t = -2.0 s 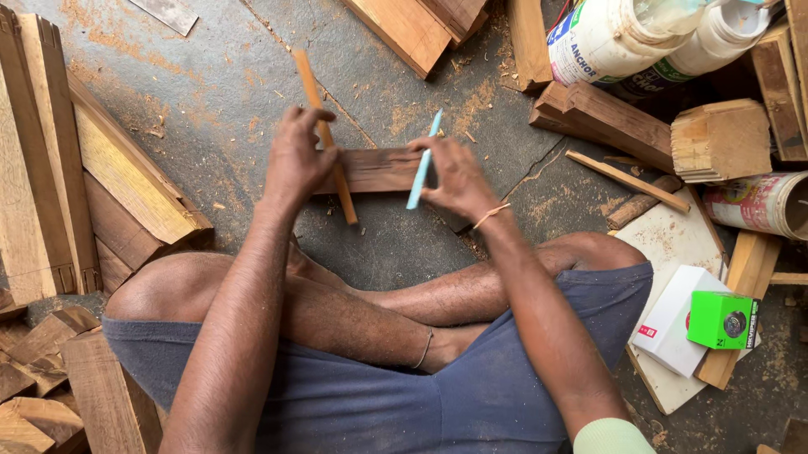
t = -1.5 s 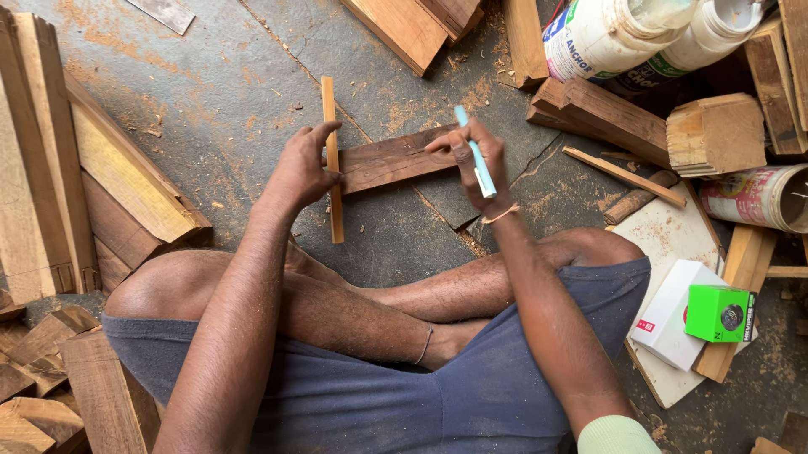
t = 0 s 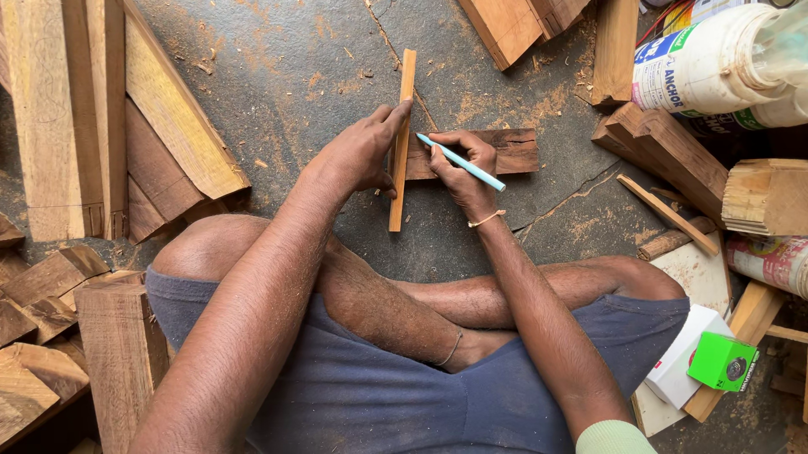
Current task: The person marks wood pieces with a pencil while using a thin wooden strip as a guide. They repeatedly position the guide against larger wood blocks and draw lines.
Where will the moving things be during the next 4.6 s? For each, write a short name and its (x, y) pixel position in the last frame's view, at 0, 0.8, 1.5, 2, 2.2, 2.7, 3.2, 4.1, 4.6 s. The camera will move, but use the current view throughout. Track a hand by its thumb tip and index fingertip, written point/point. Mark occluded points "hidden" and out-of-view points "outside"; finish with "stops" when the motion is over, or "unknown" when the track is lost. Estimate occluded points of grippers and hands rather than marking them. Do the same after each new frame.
light blue pen: (462, 163) (454, 162) (448, 155) (447, 217) (462, 171) (442, 181) (487, 139) (488, 138) outside
thin wooden guide strip: (401, 141) (409, 138) (409, 131) (406, 131) (408, 134) (407, 132) (420, 129) (342, 41) outside
dark reddish-brown wood block: (454, 154) (454, 154) (454, 154) (454, 154) (454, 154) (454, 154) (462, 147) (475, 131) outside
left hand: (389, 201)/(405, 95) (401, 199)/(410, 94) (398, 195)/(412, 87) (396, 194)/(410, 87) (397, 197)/(411, 92) (399, 195)/(410, 91) (426, 142)/(396, 81) (363, 33)/(361, 10) outside
right hand: (431, 149)/(430, 140) (427, 148)/(427, 139) (424, 144)/(424, 135) (422, 213)/(424, 206) (443, 158)/(439, 142) (430, 169)/(423, 156) (453, 176)/(469, 120) (445, 155)/(479, 108) outside

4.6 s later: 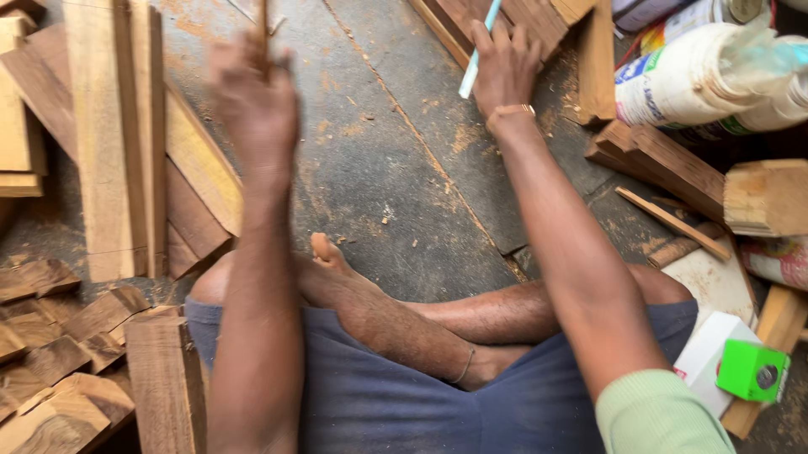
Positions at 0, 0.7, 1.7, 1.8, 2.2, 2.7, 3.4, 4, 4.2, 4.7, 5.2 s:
light blue pen: (480, 48) (524, 201) (553, 214) (571, 255) (621, 253) (564, 197) (591, 190) (515, 227) (511, 232) stops
thin wooden guide strip: (263, 38) (107, 206) outside (58, 439) (454, 205) (387, 194) (379, 184) (398, 174) stops
dark reddish-brown wood block: (495, 28) (494, 94) stops
medium brown wood block: (160, 388) (160, 388) outside outside (494, 285) (503, 213) (466, 205) (414, 193) stops
left hand: (278, 65)/(269, 60) (166, 185)/(104, 187) outside outside/(186, 426) (474, 232)/(443, 254) (399, 194)/(392, 182) (406, 197)/(421, 171) (420, 215)/(430, 178) (417, 223)/(430, 176) stops
right hand: (481, 50)/(478, 22) (496, 214)/(508, 188) (515, 224)/(526, 190) (526, 273)/(535, 220) (570, 265)/(585, 214) (535, 183)/(552, 164) (549, 178)/(544, 177) (481, 231)/(482, 222) stops

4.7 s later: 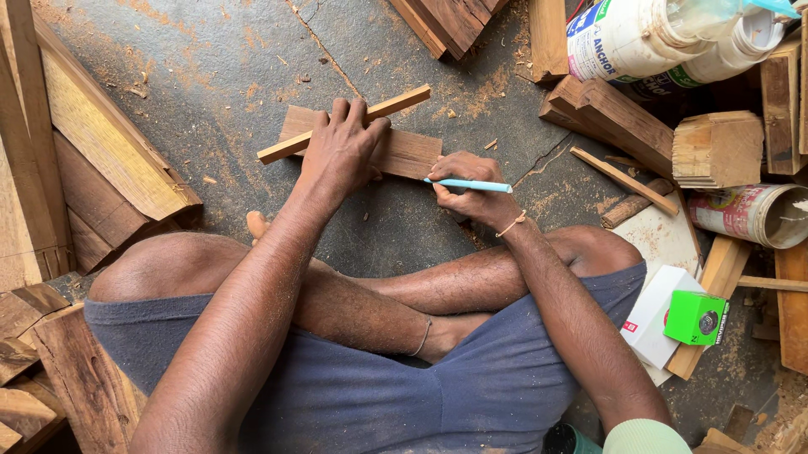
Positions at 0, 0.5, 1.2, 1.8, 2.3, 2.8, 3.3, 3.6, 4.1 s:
light blue pen: (468, 184) (470, 183) (516, 154) (506, 147) (443, 155) (438, 157) (434, 157) stops
thin wooden guide strip: (343, 125) (344, 125) (388, 147) stops
medium brown wood block: (361, 144) (361, 145) (339, 139) stops
left hand: (372, 181)/(383, 121) (370, 180)/(382, 122) (391, 161)/(409, 100) (395, 177)/(402, 115) (375, 195)/(391, 117) (381, 201)/(390, 113) (380, 203)/(387, 110) (383, 200)/(390, 110) (387, 199)/(388, 111)
right hand: (438, 186)/(435, 176) (438, 184)/(436, 177) (473, 141)/(471, 130) (465, 139)/(459, 134) (423, 148)/(418, 135) (418, 148)/(414, 135) (415, 149)/(410, 135) stops

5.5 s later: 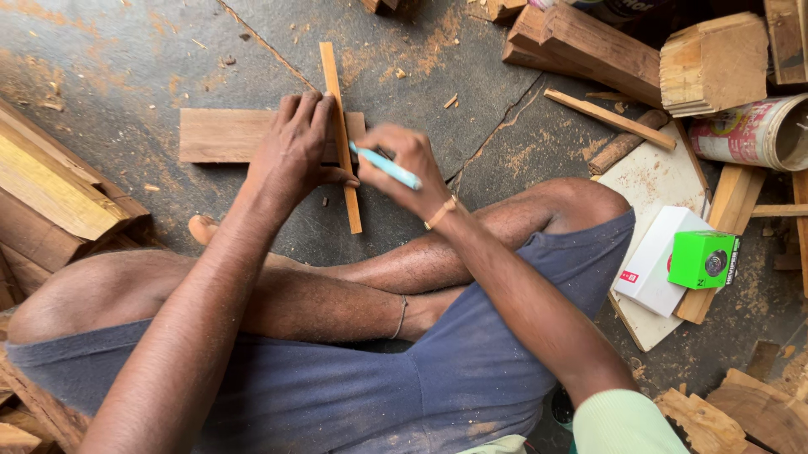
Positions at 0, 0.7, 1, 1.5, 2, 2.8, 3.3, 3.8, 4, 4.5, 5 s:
light blue pen: (385, 165) (382, 152) (404, 189) (377, 138) (463, 97) (364, 124) (357, 134) (353, 133) stops
thin wooden guide strip: (341, 137) (342, 141) (343, 141) (322, 122) (274, 126) (298, 131) stops
medium brown wood block: (271, 136) (271, 136) (271, 136) (280, 143) (370, 120) stops
left hand: (348, 190)/(324, 92) (353, 194)/(328, 96) (354, 192)/(328, 94) (315, 146)/(326, 95) (268, 141)/(261, 112) (296, 183)/(286, 88) (302, 194)/(284, 92) (305, 196)/(285, 91) (308, 196)/(284, 90) stops
right hand: (365, 156)/(360, 150) (364, 136)/(356, 125) (379, 189)/(371, 181) (348, 188)/(365, 120) (448, 130)/(460, 89) (328, 122)/(325, 114) (323, 133)/(317, 125) (320, 131)/(316, 123) stops

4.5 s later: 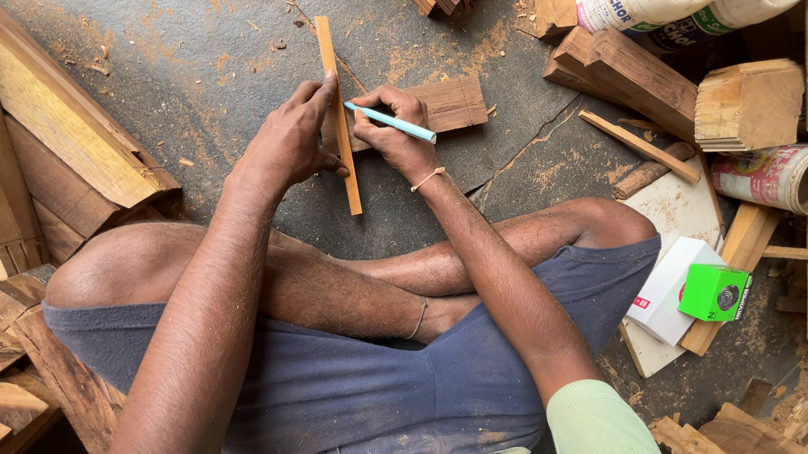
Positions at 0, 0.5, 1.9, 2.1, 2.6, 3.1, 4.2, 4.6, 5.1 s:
light blue pen: (391, 122) (389, 123) (388, 123) (384, 134) (387, 125) (415, 168) outside outside (307, 199)
thin wooden guide strip: (338, 115) (341, 114) (339, 113) (337, 112) (335, 114) (336, 116) (320, 99) (290, 110) (290, 110)
medium brown wood block: (405, 112) (405, 112) (405, 112) (405, 112) (405, 112) (405, 112) outside stops
left hand: (343, 179)/(329, 68) (343, 178)/(331, 70) (341, 177)/(330, 67) (339, 174)/(329, 70) (336, 176)/(326, 68) (334, 174)/(328, 74) (318, 97)/(313, 56) outside (154, 416)/(56, 427)
right hand: (356, 115)/(357, 108) (357, 114)/(360, 111) (355, 113)/(359, 110) (357, 121)/(353, 117) (359, 113)/(356, 100) (383, 143)/(373, 140) outside outside (286, 223)/(268, 178)

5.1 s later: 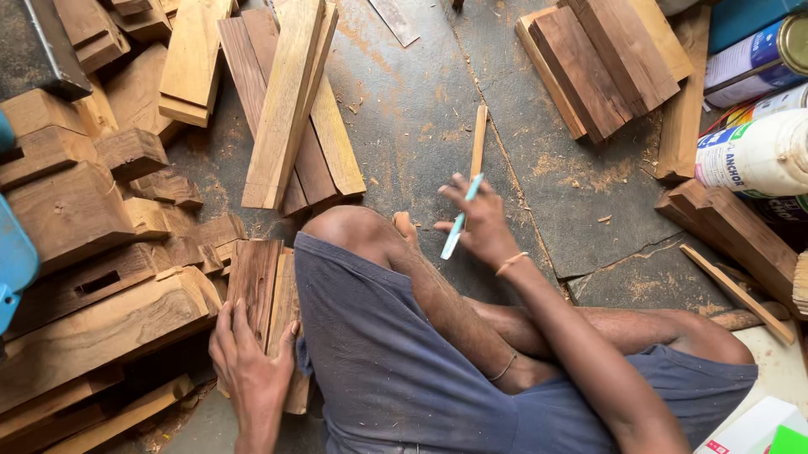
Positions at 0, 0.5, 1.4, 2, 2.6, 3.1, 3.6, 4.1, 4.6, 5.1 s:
light blue pen: (462, 217) (493, 259) (571, 231) (656, 232) (547, 223) (618, 214) (600, 232) (592, 237) (590, 239) (586, 240)
thin wooden guide strip: (477, 158) (501, 199) (529, 203) (651, 178) (535, 174) (498, 204) (517, 262) stops
light tan wood block: (288, 328) (285, 335) (421, 220) (533, 203) (462, 189) (458, 190) (462, 199) (472, 217) stops
left hand: (293, 331)/(240, 303) (299, 389)/(259, 348) (367, 328)/(431, 281) (525, 222)/(528, 204) (470, 174)/(469, 161) (503, 192)/(534, 165) (481, 205)/(511, 175) (484, 240)/(515, 200) stops
right hand: (438, 229)/(444, 194) (479, 262)/(478, 244) (555, 239)/(558, 217) (632, 231)/(653, 209) (527, 224)/(538, 207) (623, 197)/(596, 185) (559, 211)/(552, 205) (550, 234)/(547, 226) (548, 237)/(548, 229) (544, 238)/(546, 230)

